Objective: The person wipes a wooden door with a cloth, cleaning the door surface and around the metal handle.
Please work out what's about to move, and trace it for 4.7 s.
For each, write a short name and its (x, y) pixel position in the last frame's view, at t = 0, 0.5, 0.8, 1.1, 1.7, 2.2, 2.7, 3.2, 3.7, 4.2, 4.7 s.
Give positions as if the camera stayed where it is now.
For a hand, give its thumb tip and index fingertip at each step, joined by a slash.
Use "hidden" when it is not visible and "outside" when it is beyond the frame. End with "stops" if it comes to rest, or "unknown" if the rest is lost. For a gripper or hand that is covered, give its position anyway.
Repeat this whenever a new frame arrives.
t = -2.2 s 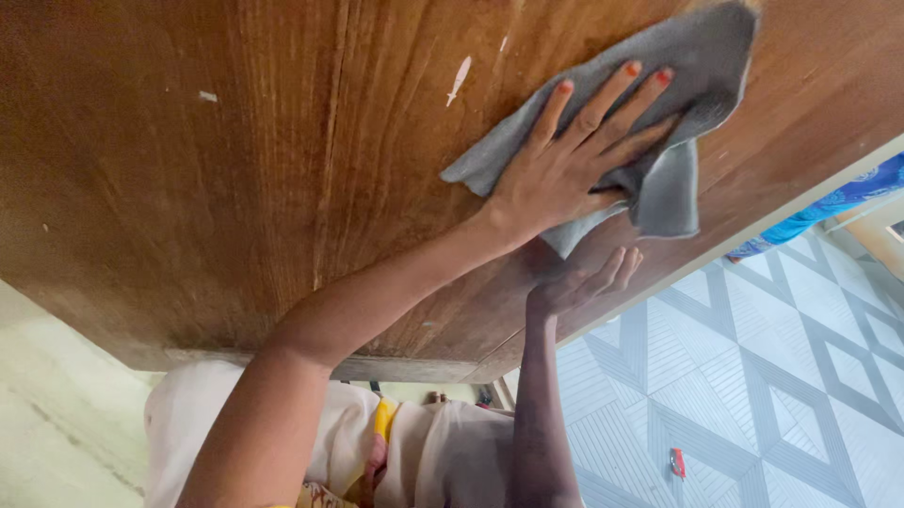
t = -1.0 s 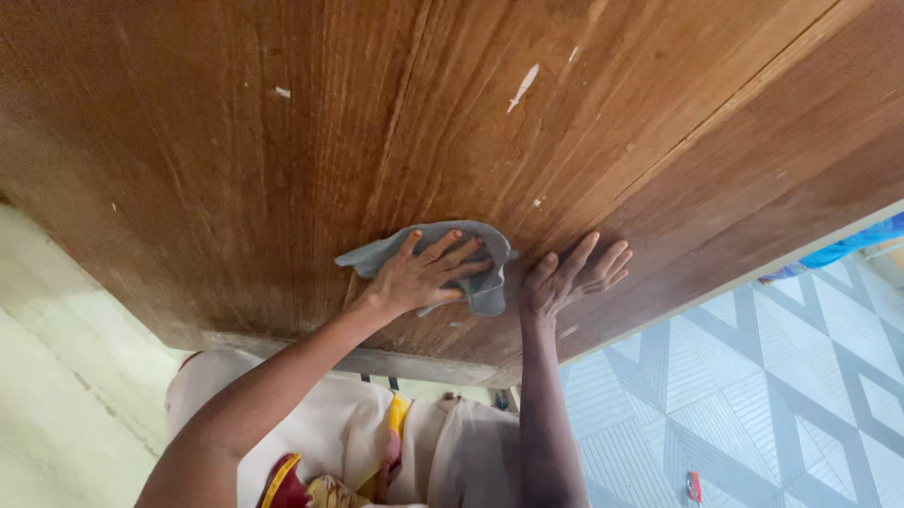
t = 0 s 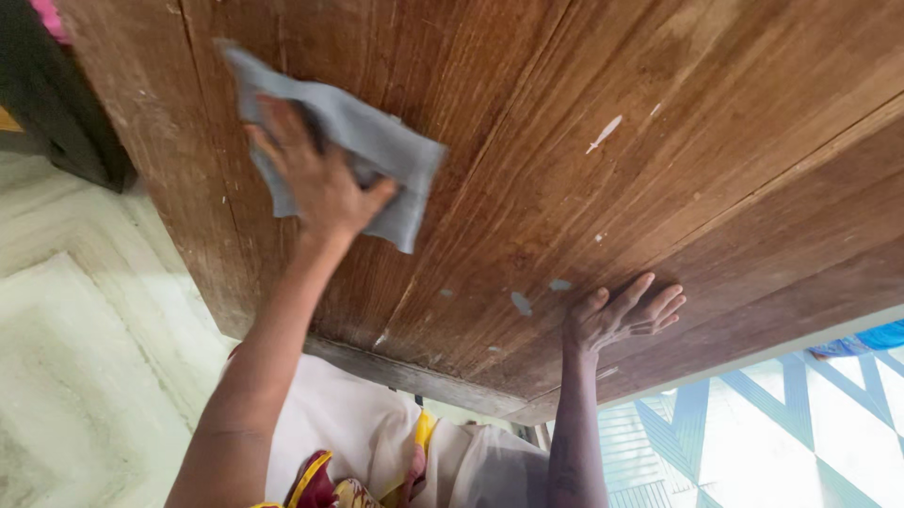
gray cleaning cloth: (336, 150) (279, 43) (365, 36) (598, 164) (721, 94) (477, 285) (447, 270) (245, 173) (426, 256) (400, 170) (496, 269)
left hand: (395, 178)/(320, 101) (330, 18)/(291, 17) outside (564, 174)/(623, 148) (740, 182)/(802, 73) (498, 320)/(521, 284) (474, 313)/(479, 253) (290, 175)/(212, 131) (465, 267)/(454, 213) (467, 205)/(421, 134) (526, 311)/(543, 263)
right hand: (604, 290)/(654, 275) (604, 293)/(652, 277) (603, 292)/(650, 276) (605, 291)/(653, 277) (614, 304)/(658, 286) (615, 303)/(653, 287) (596, 293)/(633, 273) (593, 289)/(635, 270) stops

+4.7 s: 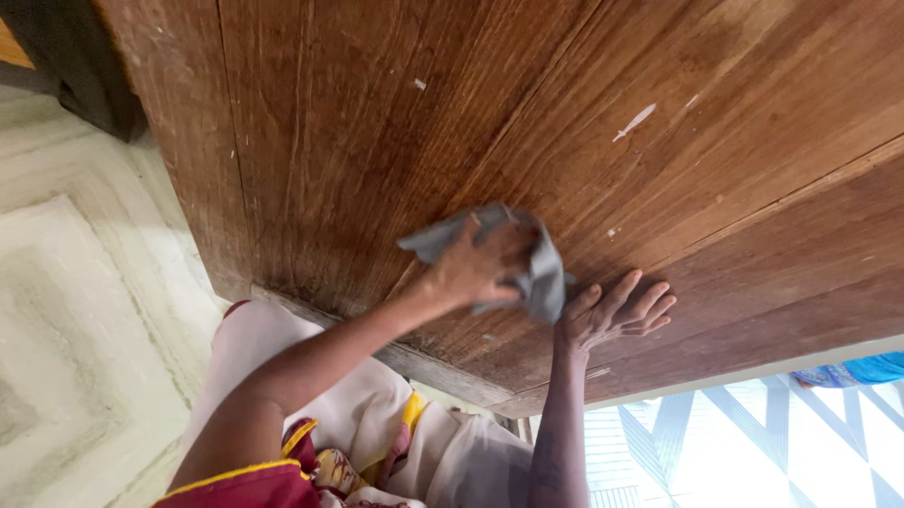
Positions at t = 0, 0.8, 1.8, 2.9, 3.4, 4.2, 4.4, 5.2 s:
gray cleaning cloth: (497, 257) (526, 229) (563, 169) (531, 239) (590, 274) (561, 276) (466, 268) (555, 136)
left hand: (521, 302)/(544, 256) (556, 282)/(577, 220) (597, 241)/(603, 160) (532, 279)/(576, 247) (449, 197)/(447, 143) stops
right hand: (599, 288)/(640, 271) (600, 291)/(639, 272) (602, 292)/(638, 275) (525, 280)/(535, 274) (535, 245)/(593, 235) (540, 250)/(579, 245) (444, 273)/(454, 256) (512, 131)/(579, 102)

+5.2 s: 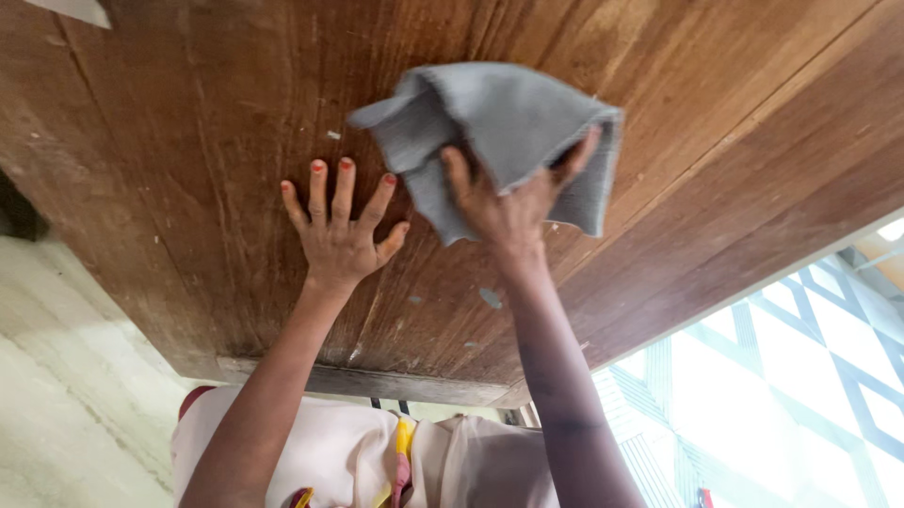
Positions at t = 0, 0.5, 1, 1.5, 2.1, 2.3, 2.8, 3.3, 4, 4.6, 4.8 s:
gray cleaning cloth: (492, 141) (660, 286) (536, 264) (451, 296) (485, 264) (502, 268) (482, 267) (607, 226) (721, 187) (588, 277) (564, 262)
left hand: (406, 223)/(391, 176) (411, 220)/(396, 174) (409, 220)/(394, 174) (411, 221)/(395, 174) (406, 224)/(387, 178) (408, 224)/(391, 178) (409, 227)/(391, 180) (412, 224)/(395, 181) (407, 222)/(389, 176) (484, 356)/(492, 300) (481, 363)/(490, 302)
right hand: (447, 149)/(505, 101) (646, 281)/(692, 283) (502, 261)/(517, 242) (427, 305)/(442, 283) (453, 271)/(463, 250) (475, 274)/(503, 246) (458, 265)/(470, 254) (567, 202)/(576, 195) (700, 173)/(761, 167) (558, 270)/(580, 252) (539, 256)/(559, 237)

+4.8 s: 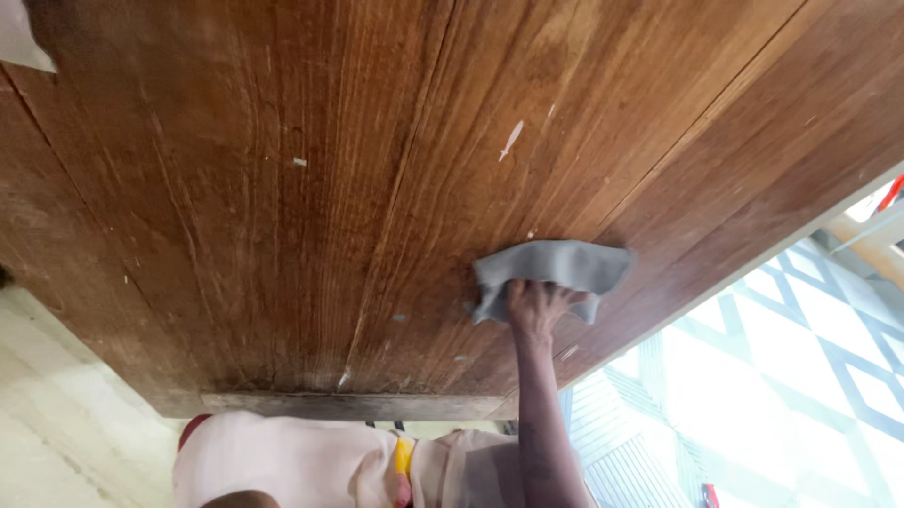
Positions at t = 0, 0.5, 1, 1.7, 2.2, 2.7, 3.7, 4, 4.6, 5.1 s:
gray cleaning cloth: (548, 275) (483, 284) (591, 279) (573, 272) (545, 272) (462, 285) (583, 269) (470, 289) (548, 272) (598, 227)
left hand: (471, 378)/(477, 318) (455, 395)/(466, 315) (424, 371)/(428, 263) (393, 279)/(381, 203) (389, 279)/(378, 207) (352, 250)/(377, 194) (403, 259)/(391, 218) (403, 257)/(389, 215) (402, 258)/(388, 217) (409, 259)/(393, 220)
right hand: (524, 270)/(541, 251) (453, 287)/(467, 267) (567, 269)/(605, 256) (537, 265)/(556, 252) (510, 264)/(521, 247) (432, 306)/(435, 281) (549, 261)/(550, 258) (438, 298)/(447, 267) (510, 267)/(523, 240) (573, 217)/(578, 196)

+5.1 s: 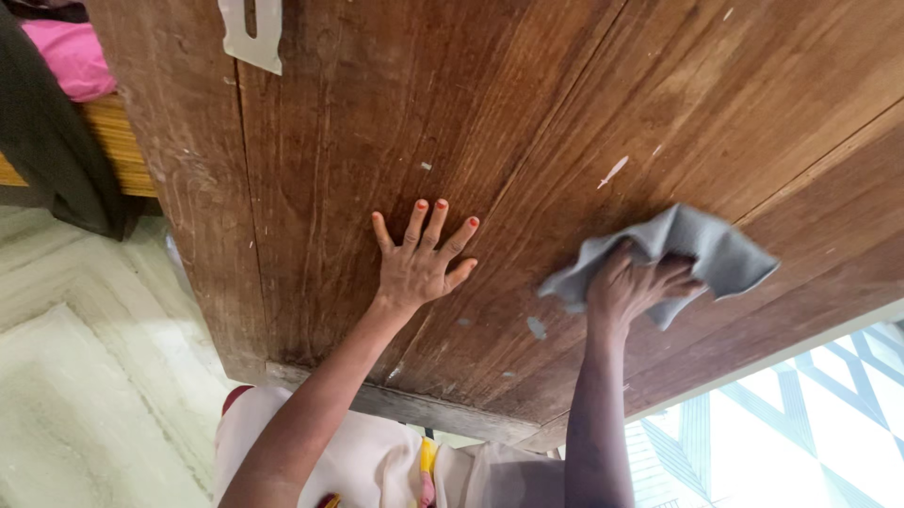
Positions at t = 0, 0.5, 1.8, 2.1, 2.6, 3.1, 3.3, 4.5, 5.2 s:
gray cleaning cloth: (661, 260) (441, 160) (599, 296) (475, 316) (588, 312) (541, 301) (545, 300) (591, 124) (273, 120)
left hand: (479, 260)/(475, 222) (473, 266)/(467, 228) (475, 256)/(469, 217) (474, 258)/(466, 218) (472, 257)/(466, 218) (532, 385)/(531, 373) (523, 343)/(525, 329) (659, 196)/(690, 108) (349, 133)/(277, 63)
right hand: (639, 246)/(644, 228) (404, 184)/(416, 141) (567, 290)/(592, 279) (453, 315)/(463, 298) (553, 291)/(594, 291) (520, 301)/(538, 289) (541, 307)/(542, 297) (616, 302)/(646, 284) (612, 302)/(640, 284)

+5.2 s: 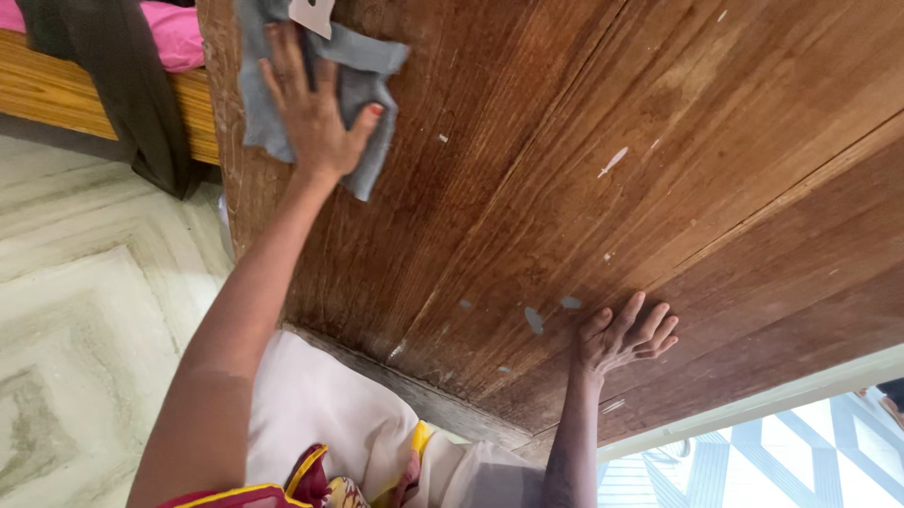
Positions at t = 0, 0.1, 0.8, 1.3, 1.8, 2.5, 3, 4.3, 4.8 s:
gray cleaning cloth: (314, 87) (293, 89) (588, 147) (574, 206) (515, 55) (379, 92) (391, 97) (696, 255) (647, 319)
left hand: (378, 108)/(323, 38) (350, 99)/(286, 41) (641, 226)/(657, 151) (607, 278)/(620, 224) (593, 104)/(585, 0) (446, 127)/(413, 46) (482, 116)/(405, 37) (710, 329)/(771, 285) (555, 248)/(570, 234)
right hand: (610, 307)/(641, 294) (609, 308)/(643, 295) (610, 313)/(649, 297) (610, 309)/(649, 293) (614, 312)/(654, 298) (610, 311)/(650, 296) (609, 310)/(646, 294) (662, 342)/(666, 324) (645, 312)/(700, 312)

